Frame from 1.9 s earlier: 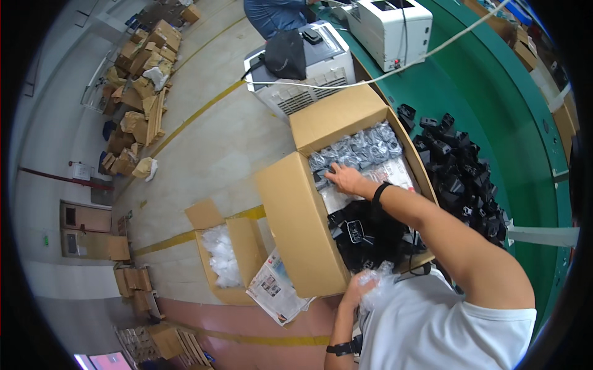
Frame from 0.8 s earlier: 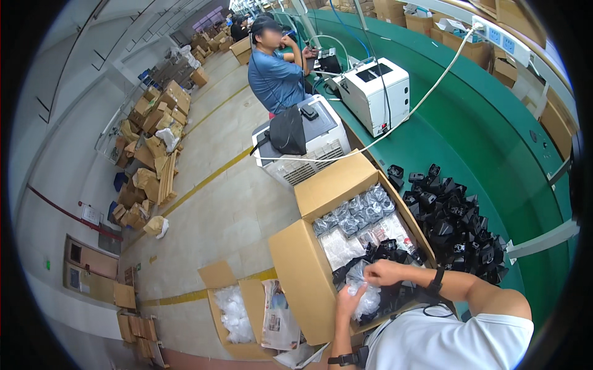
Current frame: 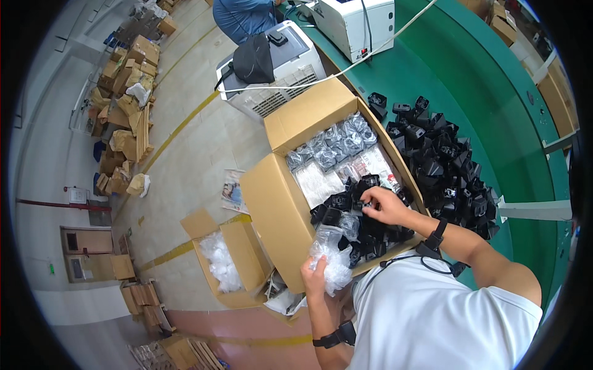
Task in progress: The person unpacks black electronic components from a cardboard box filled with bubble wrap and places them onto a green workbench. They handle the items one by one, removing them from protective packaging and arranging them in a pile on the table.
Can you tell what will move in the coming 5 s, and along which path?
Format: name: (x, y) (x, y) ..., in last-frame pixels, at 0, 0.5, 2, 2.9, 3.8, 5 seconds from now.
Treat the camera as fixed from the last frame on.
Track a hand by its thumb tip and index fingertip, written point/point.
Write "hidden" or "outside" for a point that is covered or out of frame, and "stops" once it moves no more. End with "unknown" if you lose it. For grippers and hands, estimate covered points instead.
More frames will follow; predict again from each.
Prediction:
bunch of clear plastic bags: (333, 264) (343, 267) (350, 239) (350, 250) stops
small clear component bag: (349, 225) (347, 227) (341, 215) hidden hidden hidden
left hand: (323, 256)/(324, 255) (335, 261)/(327, 249) (349, 232)/(343, 232) (346, 241)/(330, 225) (334, 245)/(335, 241) (341, 250)/(339, 248)
right hand: (366, 213)/(365, 200) (352, 227)/(353, 222) (348, 217)/(349, 215) (353, 201)/(356, 199) (348, 157)/(353, 157) (363, 159)/(362, 150)

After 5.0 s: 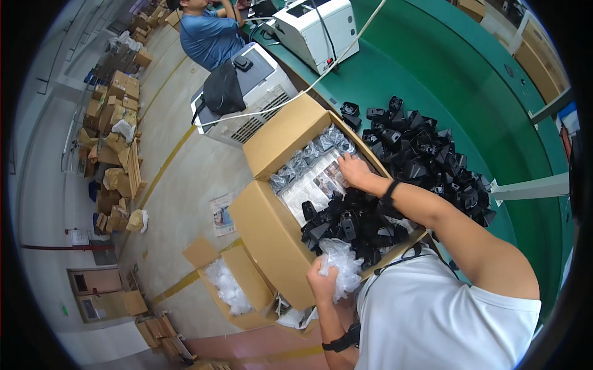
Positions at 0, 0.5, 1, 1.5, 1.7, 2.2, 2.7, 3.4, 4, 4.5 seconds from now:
bunch of clear plastic bags: (341, 266) (345, 269) (349, 260) (351, 277) (351, 287) (335, 288) (344, 267) (359, 268) (345, 269) (343, 266)
small clear component bag: (345, 153) (332, 176) (332, 234) hidden hidden hidden hidden hidden hidden hidden
small clear component bag: hidden hidden (277, 183) (277, 183) (279, 181) (280, 191) (337, 224) (371, 264) (354, 230) (354, 236)
left hand: (333, 266)/(331, 264) (332, 266)/(333, 258) (335, 239)/(339, 250) (340, 270)/(343, 276) (341, 283)/(342, 287) (329, 287)/(326, 285) (332, 265)/(334, 258) (350, 244)/(355, 252) (339, 259)/(337, 262) (334, 259)/(333, 262)
right hand: (345, 171)/(342, 162) (339, 176)/(339, 172) (341, 238)/(338, 232) (319, 201)/(315, 198) (297, 187)/(297, 177) (291, 191)/(298, 191) (349, 203)/(359, 209) (386, 252)/(401, 242) (368, 211)/(378, 217) (349, 228)/(347, 218)

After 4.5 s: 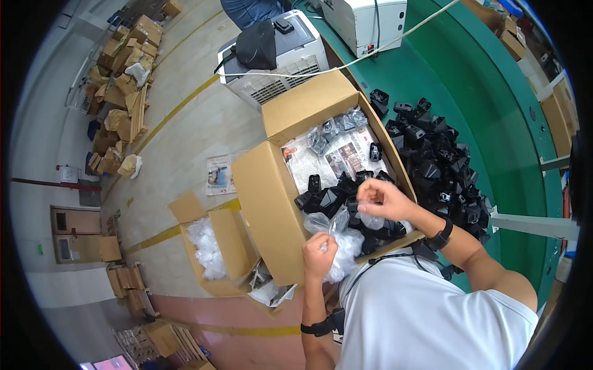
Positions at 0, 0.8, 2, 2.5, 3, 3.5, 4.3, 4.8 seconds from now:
bunch of clear plastic bags: (341, 249) (347, 252) (318, 196) (295, 185) (340, 210) (340, 254) (331, 255) (331, 254)
small clear component bag: (371, 216) (353, 224) hidden hidden hidden hidden hidden hidden
small clear component bag: (317, 142) (317, 142) (317, 142) (317, 142) (317, 142) (317, 141) (321, 185) hidden
left hand: (334, 239)/(332, 242) (336, 236)/(333, 232) (312, 188)/(316, 172) (299, 186)/(303, 162) (336, 191)/(344, 180) (352, 251)/(345, 246) (339, 251)/(334, 245) (340, 251)/(337, 245)
right hand: (360, 209)/(359, 199) (356, 227)/(355, 223) (313, 218)/(315, 202) (304, 180)/(292, 157) (334, 209)/(317, 190) (325, 156)/(320, 141) (331, 170)/(330, 171) (336, 136)/(338, 138)

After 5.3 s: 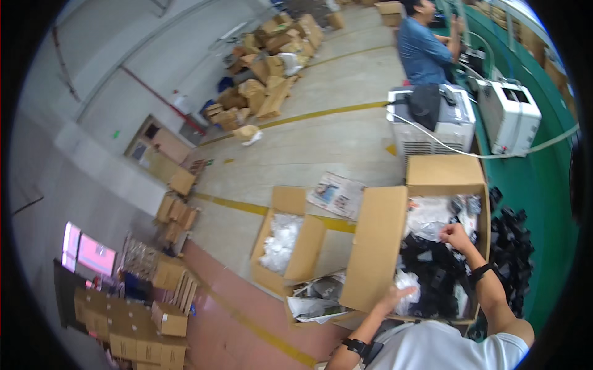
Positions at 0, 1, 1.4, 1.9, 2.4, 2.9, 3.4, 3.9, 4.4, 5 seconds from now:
bunch of clear plastic bags: (407, 290) (386, 309) (395, 305) (390, 297) (430, 271) (421, 275) (416, 277) (416, 272) (422, 258) (423, 257)
small clear component bag: (473, 204) (463, 205) (458, 213) (457, 218) hidden hidden hidden hidden hidden hidden
left hand: (411, 290)/(410, 283) (386, 308)/(387, 299) (395, 304)/(395, 295) (389, 296)/(389, 287) (423, 267)/(427, 264) (416, 276)/(421, 264) (403, 274)/(408, 259) (406, 268)/(411, 251) (435, 251)/(444, 233) (422, 247)/(425, 241)
right hand: (440, 238)/(442, 238) (454, 215)/(457, 214) (460, 220)/(461, 219) (458, 229)/(458, 232) (428, 282)/(433, 280) (445, 272)/(452, 265) (451, 260)/(452, 260) (448, 247)/(445, 246) (433, 243)/(433, 241) (449, 228)/(444, 228)

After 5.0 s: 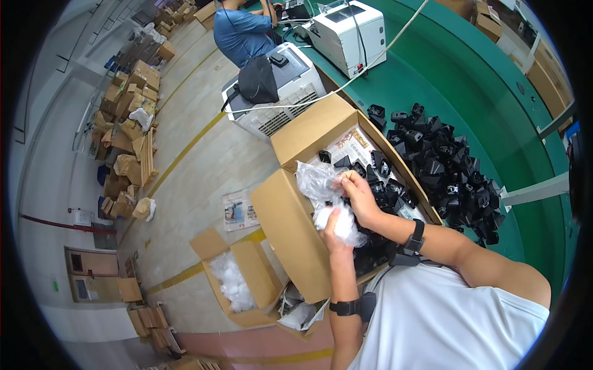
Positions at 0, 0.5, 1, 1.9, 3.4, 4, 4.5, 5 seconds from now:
bunch of clear plastic bags: (338, 220) (340, 228) (359, 225) (353, 212) (328, 188) (339, 184) (331, 182) (337, 165)
left hand: (331, 212)/(331, 203) (340, 224)/(335, 202) (363, 221)/(347, 204) (355, 204)/(354, 197) (325, 191)/(320, 177) (335, 189)/(334, 179) (334, 189)/(331, 182) (331, 184)/(333, 171)
right hand: (343, 179)/(338, 182) (350, 195)/(348, 192) (355, 196)/(353, 196) (360, 216)/(356, 201) (334, 188)/(332, 183) (350, 196)/(348, 187) (349, 197)/(348, 189) (346, 176)/(350, 174)

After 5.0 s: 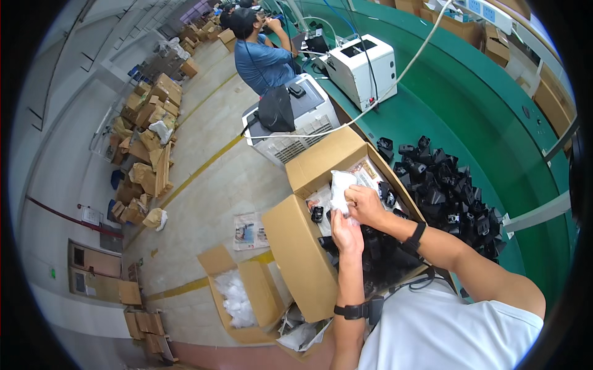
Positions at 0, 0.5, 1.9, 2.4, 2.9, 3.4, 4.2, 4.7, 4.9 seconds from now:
bunch of clear plastic bags: (344, 193) (352, 198) (365, 186) (370, 207) (369, 219) (362, 223) (381, 222) (364, 227) (364, 226)
left hand: (337, 211)/(340, 199) (342, 211)/(345, 203) (359, 195)/(357, 193) (363, 208)/(355, 195) (363, 216)/(359, 204) (354, 218)/(349, 212) (382, 225)/(373, 212) (371, 228)/(362, 221) (369, 228)/(361, 217)
right hand: (351, 203)/(355, 202) (363, 225)/(357, 211) (367, 188)/(376, 190) (375, 205)/(386, 203) (371, 216)/(377, 215) (372, 232)/(368, 221) (382, 218)/(384, 215) (374, 237)/(373, 231) (374, 229)/(375, 230)

